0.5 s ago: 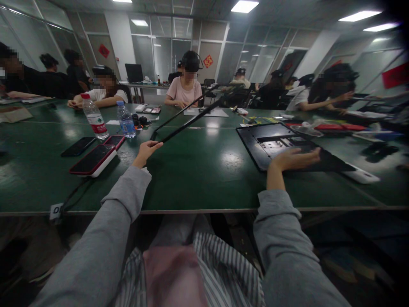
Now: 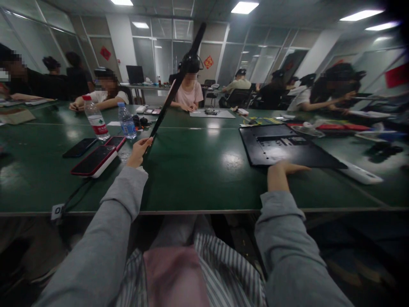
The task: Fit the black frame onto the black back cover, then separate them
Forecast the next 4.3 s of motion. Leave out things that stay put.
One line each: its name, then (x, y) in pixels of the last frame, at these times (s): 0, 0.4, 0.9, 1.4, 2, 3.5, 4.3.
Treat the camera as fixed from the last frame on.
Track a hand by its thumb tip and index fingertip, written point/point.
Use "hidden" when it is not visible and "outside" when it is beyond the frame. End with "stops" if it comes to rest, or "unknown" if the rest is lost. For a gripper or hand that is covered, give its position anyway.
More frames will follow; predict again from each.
black rectangular frame: (174, 90) (171, 86) (197, 94) (201, 138) (200, 143) (195, 144) (195, 144)
black back cover: (251, 147) (227, 147) (199, 146) (201, 145) (200, 144) (195, 146) (195, 146)
left hand: (154, 137)/(150, 141) (154, 136)/(149, 140) (161, 138)/(153, 139) (170, 155)/(165, 151) (170, 159)/(166, 156) (152, 146)/(150, 149) (152, 146)/(150, 149)

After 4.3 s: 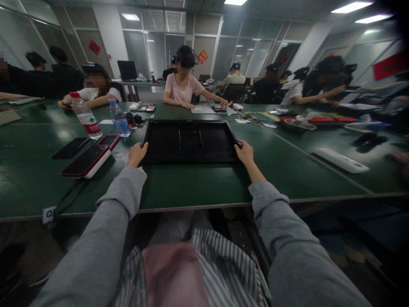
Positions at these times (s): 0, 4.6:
black rectangular frame: (190, 141) (192, 124)
black back cover: (190, 142) (279, 140)
left hand: (147, 143)/(145, 147) (142, 134)/(142, 137)
right hand: (235, 145)/(236, 140) (233, 133)/(245, 124)

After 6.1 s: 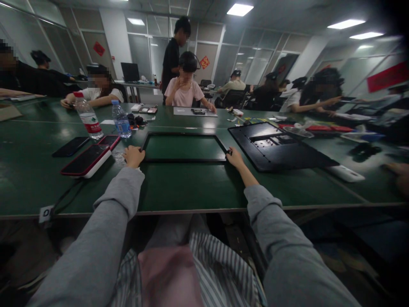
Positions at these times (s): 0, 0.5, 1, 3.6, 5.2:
black rectangular frame: (185, 148) (187, 148) (189, 144) hidden (195, 141)
black back cover: (277, 147) (277, 147) (277, 147) (194, 145) (195, 143)
left hand: (144, 151)/(142, 149) (162, 152)/(157, 148) (165, 159)/(158, 157) unknown

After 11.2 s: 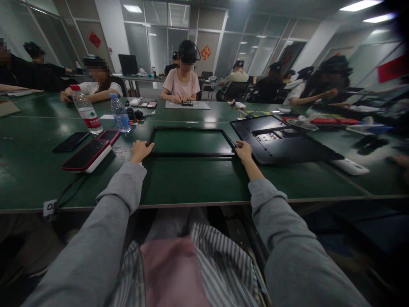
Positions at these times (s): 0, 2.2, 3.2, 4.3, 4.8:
black rectangular frame: (191, 142) (168, 71) (186, 83) (196, 135) (195, 138)
black back cover: (280, 139) (279, 138) (198, 137) stops
left hand: (154, 143)/(151, 143) (149, 128)/(145, 134) (156, 130)/(149, 132) (166, 155)/(162, 151) unknown
right hand: (235, 149)/(235, 143) (285, 159)/(311, 161) (236, 146)/(237, 137) (240, 143)/(240, 137) (239, 147)/(238, 141)

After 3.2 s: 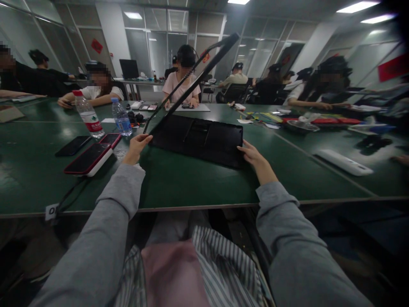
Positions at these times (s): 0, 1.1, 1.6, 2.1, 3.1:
black rectangular frame: (186, 87) (196, 138) (195, 140) (196, 140) (200, 141)
left hand: (156, 134)/(149, 135) (167, 157)/(162, 154) unknown

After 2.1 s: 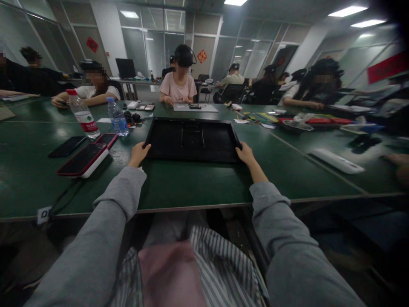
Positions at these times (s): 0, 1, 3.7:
black back cover: (194, 141) (197, 143) (275, 141)
left hand: (149, 145)/(149, 144) (144, 142)/(145, 142) (142, 144)/(140, 141)

